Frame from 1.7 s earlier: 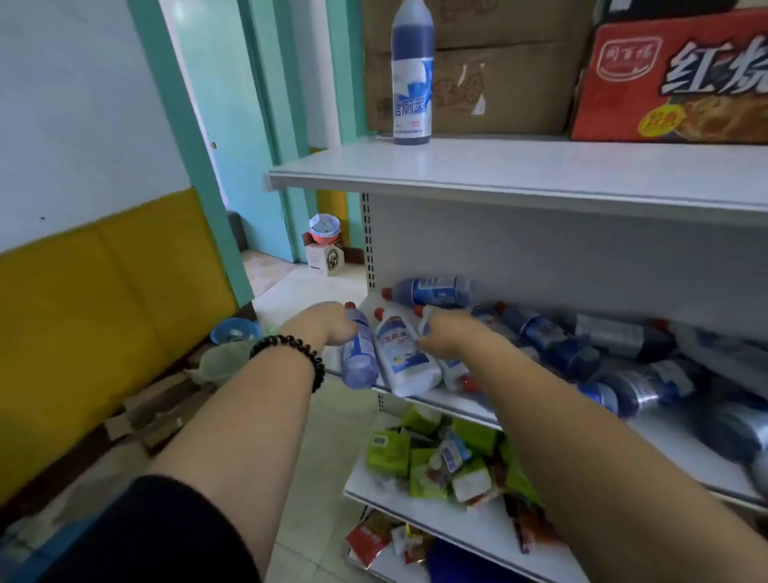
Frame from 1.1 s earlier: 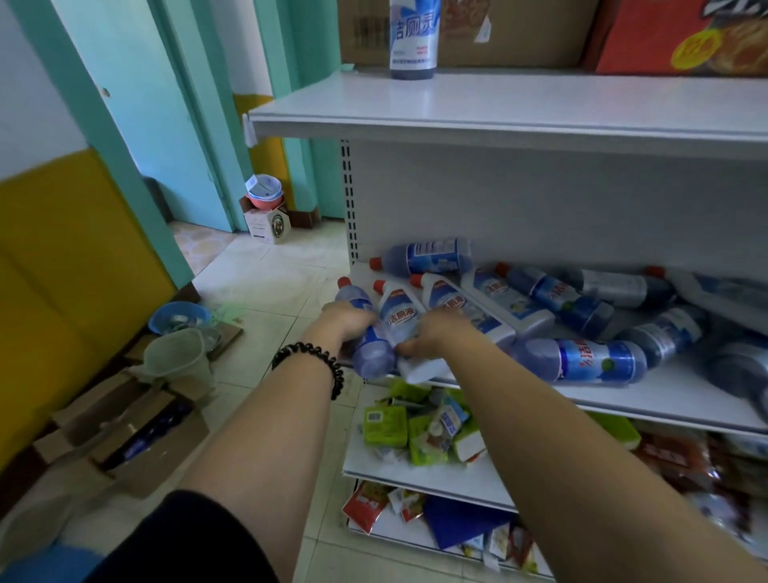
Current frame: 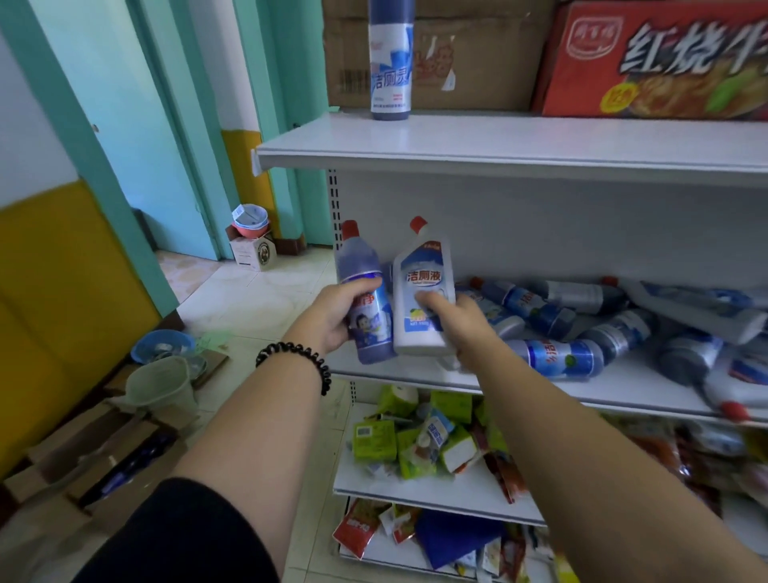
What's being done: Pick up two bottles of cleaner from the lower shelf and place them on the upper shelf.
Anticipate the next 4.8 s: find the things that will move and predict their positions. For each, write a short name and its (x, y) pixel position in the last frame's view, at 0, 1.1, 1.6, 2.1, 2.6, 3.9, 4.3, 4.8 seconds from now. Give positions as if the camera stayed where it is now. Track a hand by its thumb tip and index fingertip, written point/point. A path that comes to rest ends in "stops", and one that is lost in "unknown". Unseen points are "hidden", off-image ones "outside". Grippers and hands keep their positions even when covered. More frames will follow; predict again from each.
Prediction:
blue cleaner bottle with red cap: (365, 296) (628, 333) outside outside outside outside outside outside
white angled-neck cleaner bottle: (424, 291) outside outside outside hidden outside outside outside
left hand: (383, 287)/(383, 292) (683, 279)/(654, 303) outside outside unknown
right hand: (417, 303)/(422, 304) (759, 352)/(706, 345) outside outside unknown

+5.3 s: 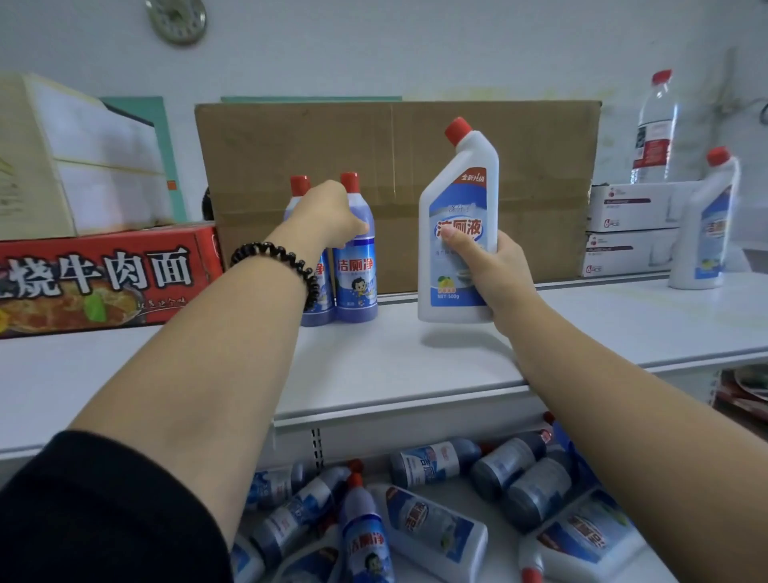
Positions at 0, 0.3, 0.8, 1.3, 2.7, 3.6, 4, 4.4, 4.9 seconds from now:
white angled-neck cleaner bottle: (458, 228) (478, 224) (580, 245) outside outside outside stops
left hand: (360, 222)/(344, 223) (355, 249)/(342, 241) (457, 330)/(435, 339) (574, 346)/(536, 354) (676, 295)/(643, 296) (674, 296)/(641, 297) (674, 295)/(642, 297) (671, 298)/(638, 297) (679, 296)/(641, 301)
right hand: (444, 226)/(455, 226) (455, 226)/(467, 223) (540, 248)/(554, 238) outside (758, 230)/(744, 224) (753, 228)/(730, 223) outside/(733, 218) outside/(734, 213) outside/(762, 256)

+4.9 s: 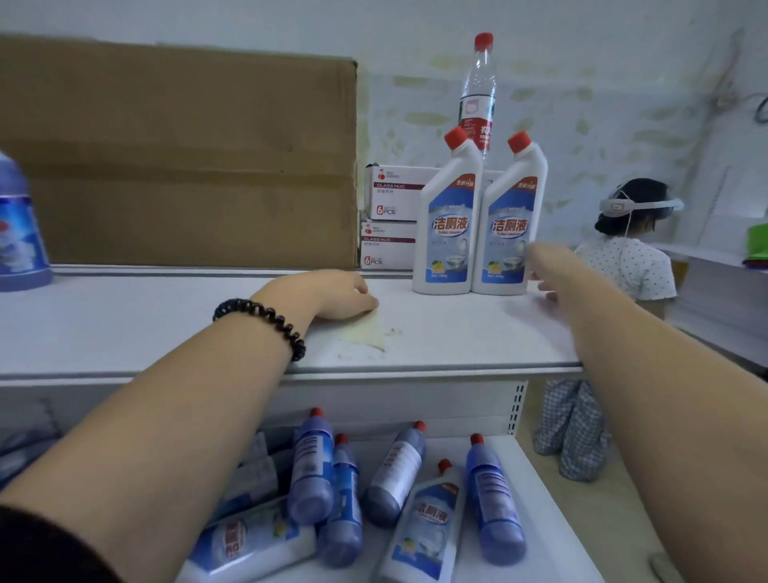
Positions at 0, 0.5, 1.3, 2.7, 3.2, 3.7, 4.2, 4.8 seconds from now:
left hand: (378, 299)/(365, 300) (250, 318)/(226, 325) outside outside outside outside outside outside
right hand: (526, 251)/(522, 264) (346, 315)/(370, 316) outside outside outside outside outside outside

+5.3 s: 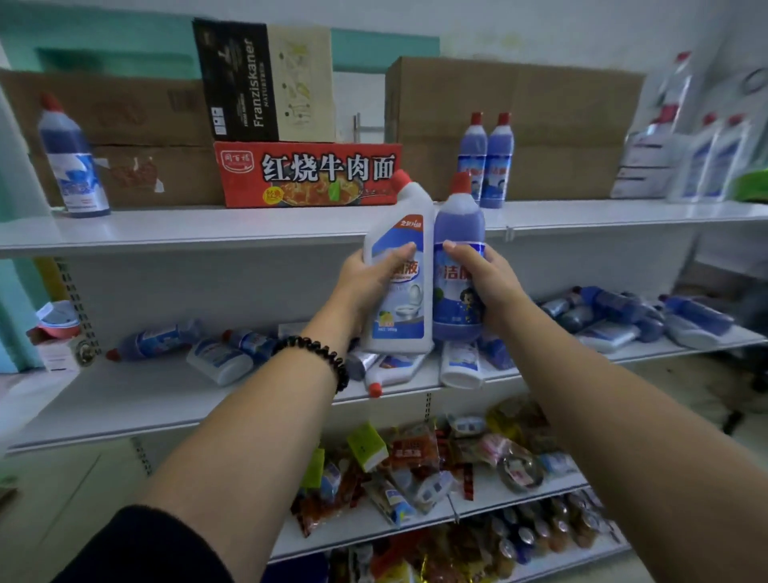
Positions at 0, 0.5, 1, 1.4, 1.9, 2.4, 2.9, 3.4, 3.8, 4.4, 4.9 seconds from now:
white angled-neck cleaner bottle: (400, 269) (504, 160) (509, 139) (506, 149) (506, 158) (509, 157) (509, 156) (560, 152) (651, 160) (710, 161) (681, 161)
blue cleaner bottle with red cap: (458, 262) (563, 162) (564, 149) (547, 165) (525, 166) stops
left hand: (413, 252)/(407, 258) (521, 138)/(508, 147) (519, 123)/(508, 126) (514, 134)/(500, 137) (512, 145)/(490, 148) (514, 147)/(494, 149) (516, 146)/(493, 149) (567, 138)/(552, 139) (661, 146)/(642, 147) (715, 148)/(693, 151) (687, 152)/(667, 152)
right hand: (441, 249)/(442, 249) (548, 145)/(547, 148) (552, 135)/(558, 138) (538, 154)/(542, 155) (516, 165)/(518, 159) (508, 173)/(513, 162) (514, 196)/(513, 201) (609, 210)/(601, 215) (708, 215)/(702, 218) outside/(760, 207) (731, 200)/(723, 200)

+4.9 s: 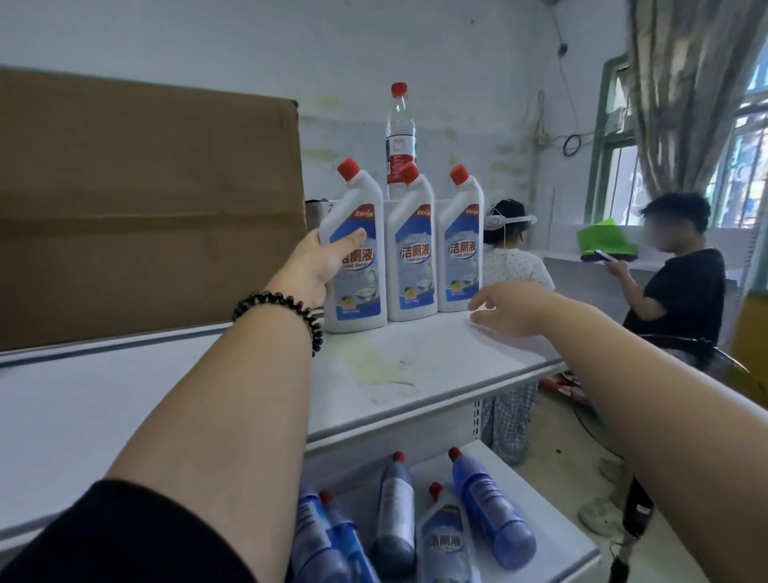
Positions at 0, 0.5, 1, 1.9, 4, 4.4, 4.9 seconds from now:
left hand: (370, 232)/(357, 232) (372, 236)/(359, 233) (343, 350)/(311, 365) unknown
right hand: (471, 313)/(468, 308) (468, 317)/(463, 318) (449, 333)/(447, 327) unknown

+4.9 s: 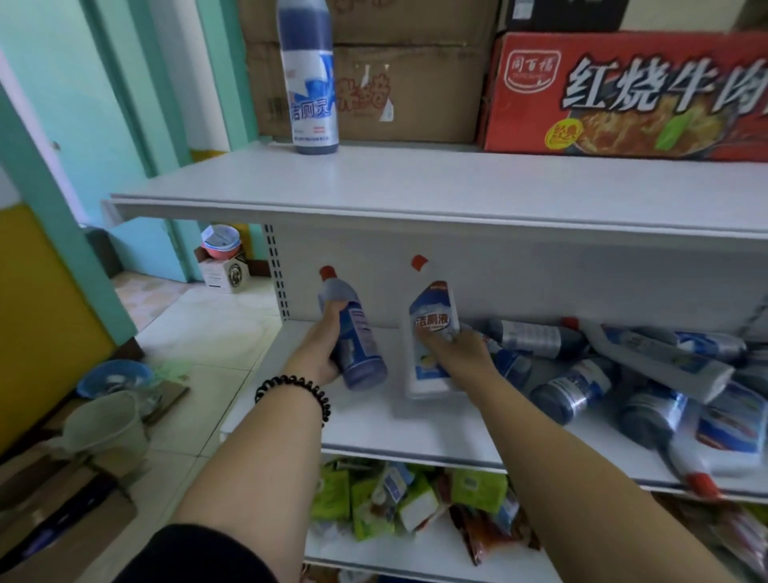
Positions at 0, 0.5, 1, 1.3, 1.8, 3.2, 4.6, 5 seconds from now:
blue cleaner bottle with red cap: (352, 331) (435, 393) (602, 362) (717, 251) (724, 161) outside outside outside
white angled-neck cleaner bottle: (431, 331) (521, 387) (731, 397) outside outside hidden outside outside
left hand: (352, 299)/(360, 322) (451, 350)/(448, 373) (669, 296)/(622, 329) outside/(731, 196) outside/(759, 107) outside outside outside
right hand: (417, 328)/(431, 335) (505, 401)/(509, 387) (731, 394)/(704, 387) outside outside outside outside outside

